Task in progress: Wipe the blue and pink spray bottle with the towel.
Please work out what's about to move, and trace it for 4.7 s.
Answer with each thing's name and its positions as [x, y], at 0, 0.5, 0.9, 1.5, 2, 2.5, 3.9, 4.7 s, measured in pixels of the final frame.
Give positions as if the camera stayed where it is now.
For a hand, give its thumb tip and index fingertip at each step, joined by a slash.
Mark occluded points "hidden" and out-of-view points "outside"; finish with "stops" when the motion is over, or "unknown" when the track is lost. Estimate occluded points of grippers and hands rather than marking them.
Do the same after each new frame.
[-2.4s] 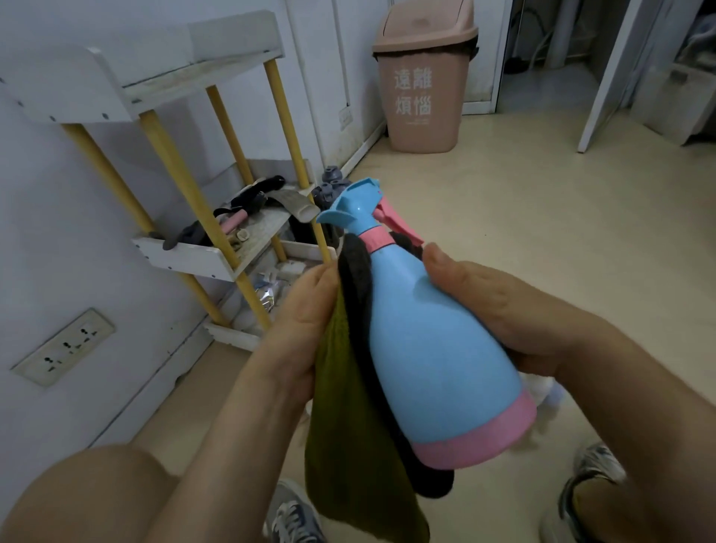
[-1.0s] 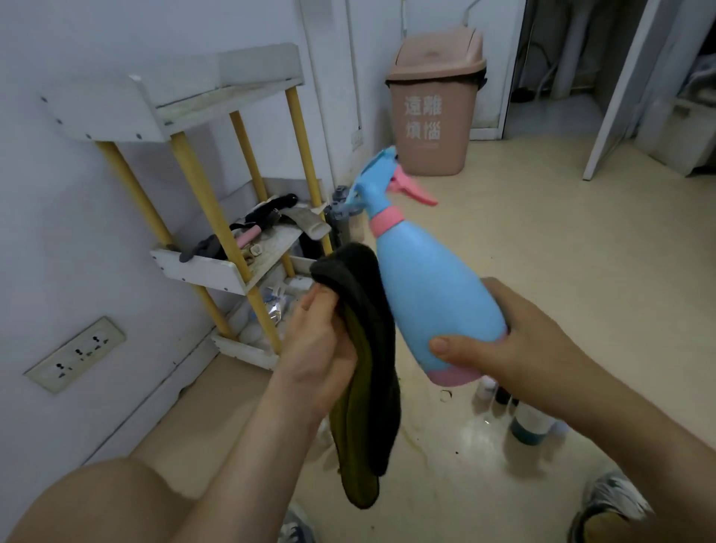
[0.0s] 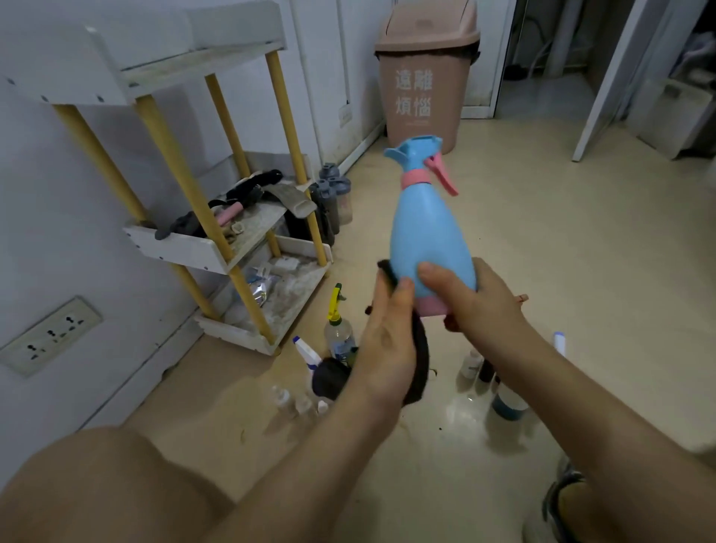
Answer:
blue and pink spray bottle: [430, 237] [390, 267] [361, 313] [324, 287] [357, 300] [389, 281] [409, 273] [417, 254]
green and dark gray towel: [412, 353] [411, 426] [416, 300] [364, 379] [405, 383] [407, 393] [436, 384] [423, 370]
left hand: [398, 268]/[416, 269] [409, 248]/[385, 242] [353, 291]/[384, 275] [337, 241]/[327, 238] [381, 270]/[367, 257] [396, 256]/[388, 235] [417, 257]/[410, 239] [419, 225]/[396, 215]
right hand: [417, 274]/[429, 272] [375, 334]/[421, 291] [436, 239]/[389, 271] [368, 295]/[347, 271] [396, 273]/[368, 283] [435, 277]/[400, 289] [444, 262]/[427, 275] [484, 246]/[462, 252]

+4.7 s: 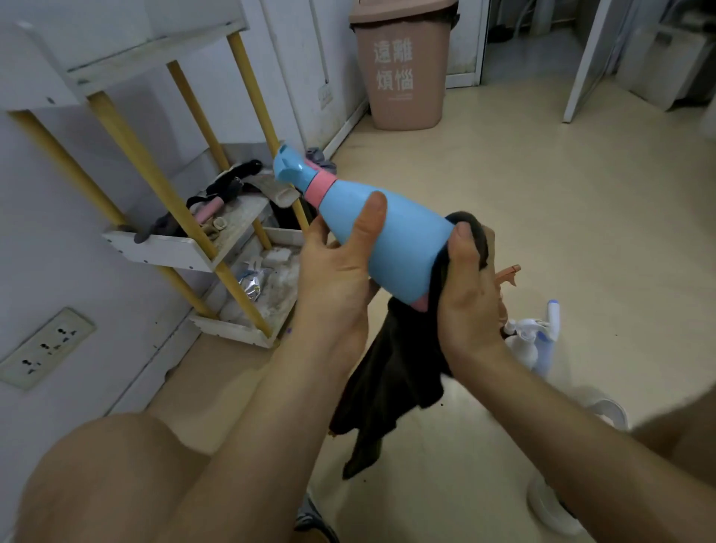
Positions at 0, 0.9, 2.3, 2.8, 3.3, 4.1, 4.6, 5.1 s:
blue and pink spray bottle: [386, 235] [377, 283] [426, 302] [378, 248] [391, 229] [357, 296] [370, 310] [339, 275]
green and dark gray towel: [403, 353] [393, 249] [456, 332] [406, 354] [418, 356] [392, 295] [410, 372] [356, 393]
left hand: [382, 204]/[364, 195] [368, 241]/[385, 232] [427, 318]/[419, 285] [393, 264]/[367, 240] [388, 251]/[372, 217] [374, 263]/[384, 267] [346, 240]/[353, 256] [327, 235]/[313, 235]
right hand: [455, 220]/[436, 228] [361, 259]/[359, 222] [453, 212]/[423, 252] [376, 265]/[390, 244] [430, 238]/[389, 250] [355, 252]/[362, 219] [396, 267]/[366, 293] [353, 293]/[374, 264]

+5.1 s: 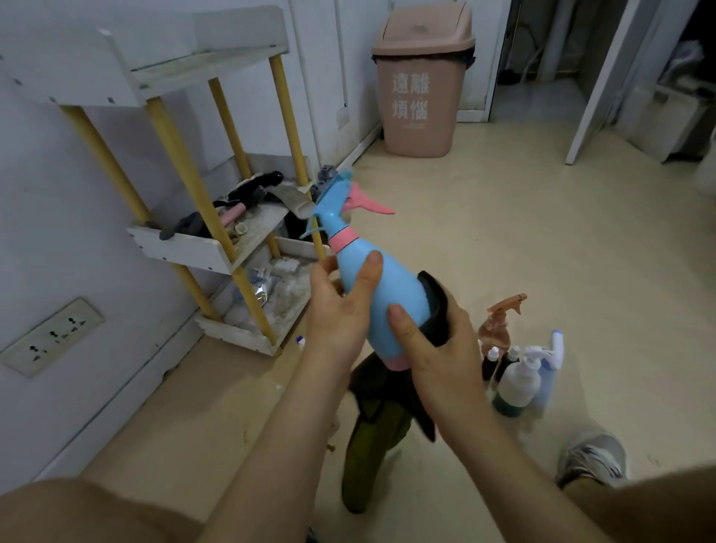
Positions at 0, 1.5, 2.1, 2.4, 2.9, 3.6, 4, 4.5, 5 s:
blue and pink spray bottle: [378, 286] [390, 258] [380, 273] [385, 283] [423, 345] [416, 321] [397, 367] [436, 418] [406, 438]
green and dark gray towel: [389, 397] [429, 315] [403, 380] [421, 369] [462, 433] [421, 402] [442, 309] [429, 294] [451, 347]
left hand: [374, 247]/[352, 246] [434, 326]/[376, 223] [413, 295]/[358, 241] [385, 272]/[374, 261] [417, 322]/[395, 282] [418, 292]/[413, 273] [412, 323]/[412, 317] [458, 368]/[461, 363] [440, 411]/[444, 409]
right hand: [395, 303]/[410, 278] [420, 271]/[405, 229] [412, 270]/[391, 271] [422, 284]/[400, 268] [422, 238]/[402, 276] [420, 308]/[417, 278] [437, 254]/[433, 224] [452, 207]/[444, 279] [452, 266]/[438, 296]

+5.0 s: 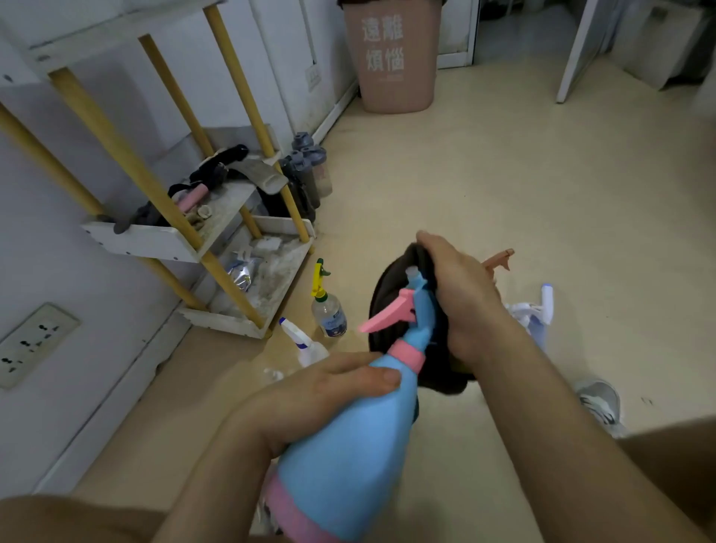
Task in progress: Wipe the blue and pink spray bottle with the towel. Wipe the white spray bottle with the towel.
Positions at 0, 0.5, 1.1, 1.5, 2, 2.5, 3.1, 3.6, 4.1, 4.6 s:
blue and pink spray bottle: [358, 431] [401, 283] [437, 282] [449, 287] [446, 291] [446, 291] [446, 291] [446, 291] [446, 291] hidden
green and dark gray towel: [420, 319] [433, 355] [436, 362] [449, 346] [413, 343] [379, 352] [382, 293] [386, 382] [397, 309] [404, 352]
white spray bottle with blue trigger: [309, 350] [309, 350] [309, 350] [309, 350] [309, 350] [313, 353] [347, 274] [333, 272] [311, 275] [403, 241]
left hand: [403, 393]/[410, 389] [387, 241]/[393, 252] [450, 291]/[423, 272] [454, 306]/[438, 283] [354, 309]/[361, 300] [299, 320]/[301, 331] [308, 287]/[320, 303] [324, 248]/[342, 271] [287, 244]/[314, 262] [352, 150]/[361, 146]
right hand: [416, 229]/[402, 265] [442, 290]/[420, 305] [464, 332]/[444, 348] [473, 322]/[453, 335] [422, 325]/[412, 323] [383, 332]/[378, 333] [328, 309]/[314, 291] [351, 248]/[338, 250] [322, 298]/[306, 298] [375, 245]/[391, 204]

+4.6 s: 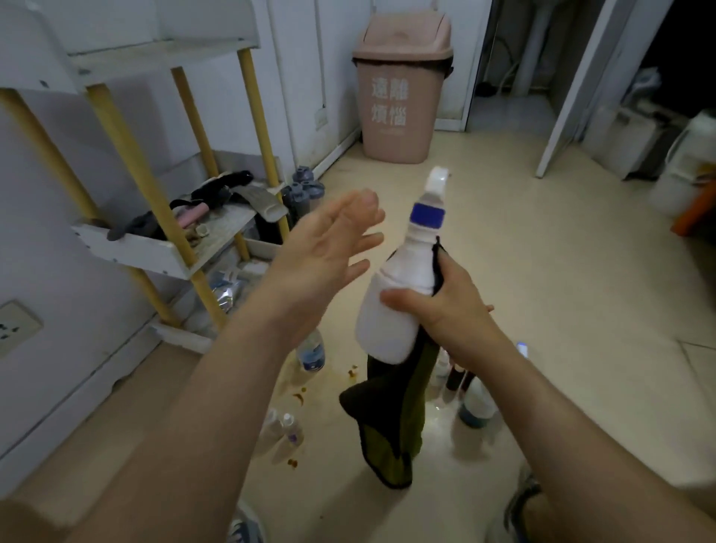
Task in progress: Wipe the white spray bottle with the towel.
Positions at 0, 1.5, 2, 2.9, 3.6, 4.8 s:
green and dark gray towel: [394, 397] [395, 377] [362, 388] [341, 400] [314, 416] [363, 399]
white spray bottle with blue trigger: [399, 289] [404, 283] [399, 277] [376, 285] [413, 304] [403, 298]
left hand: [373, 207]/[377, 201] [406, 315]/[409, 293] [380, 298]/[364, 316] [349, 248]/[375, 282] [335, 291]/[330, 296] [376, 234]/[409, 253]
right hand: [378, 292]/[396, 255] [433, 227]/[418, 273] [401, 258]/[372, 277] [365, 279]/[363, 301] [421, 257]/[389, 267] [415, 229]/[406, 251]

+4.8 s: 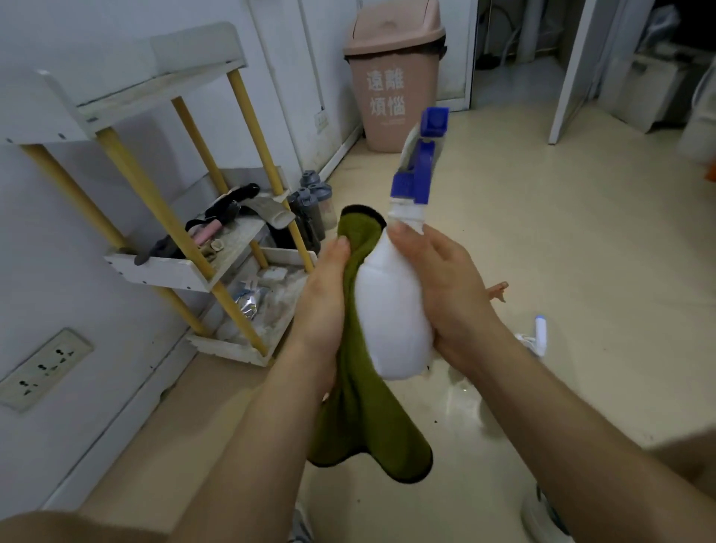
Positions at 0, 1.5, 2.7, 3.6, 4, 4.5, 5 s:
green and dark gray towel: [358, 381] [371, 387] [382, 350] [347, 373] [374, 403] [362, 370] [347, 311]
white spray bottle with blue trigger: [395, 286] [391, 291] [436, 264] [383, 309] [400, 336] [376, 308] [345, 279]
left hand: [353, 229]/[388, 243] [365, 234]/[390, 242] [328, 285]/[316, 275] [380, 246]/[356, 241] [390, 291]/[393, 287] [373, 255]/[388, 267] [326, 234]/[324, 232]
right hand: [382, 219]/[380, 241] [376, 240]/[360, 259] [403, 232]/[403, 237] [401, 228]/[399, 266] [397, 226]/[357, 264] [384, 245]/[379, 269] [335, 342]/[356, 272]

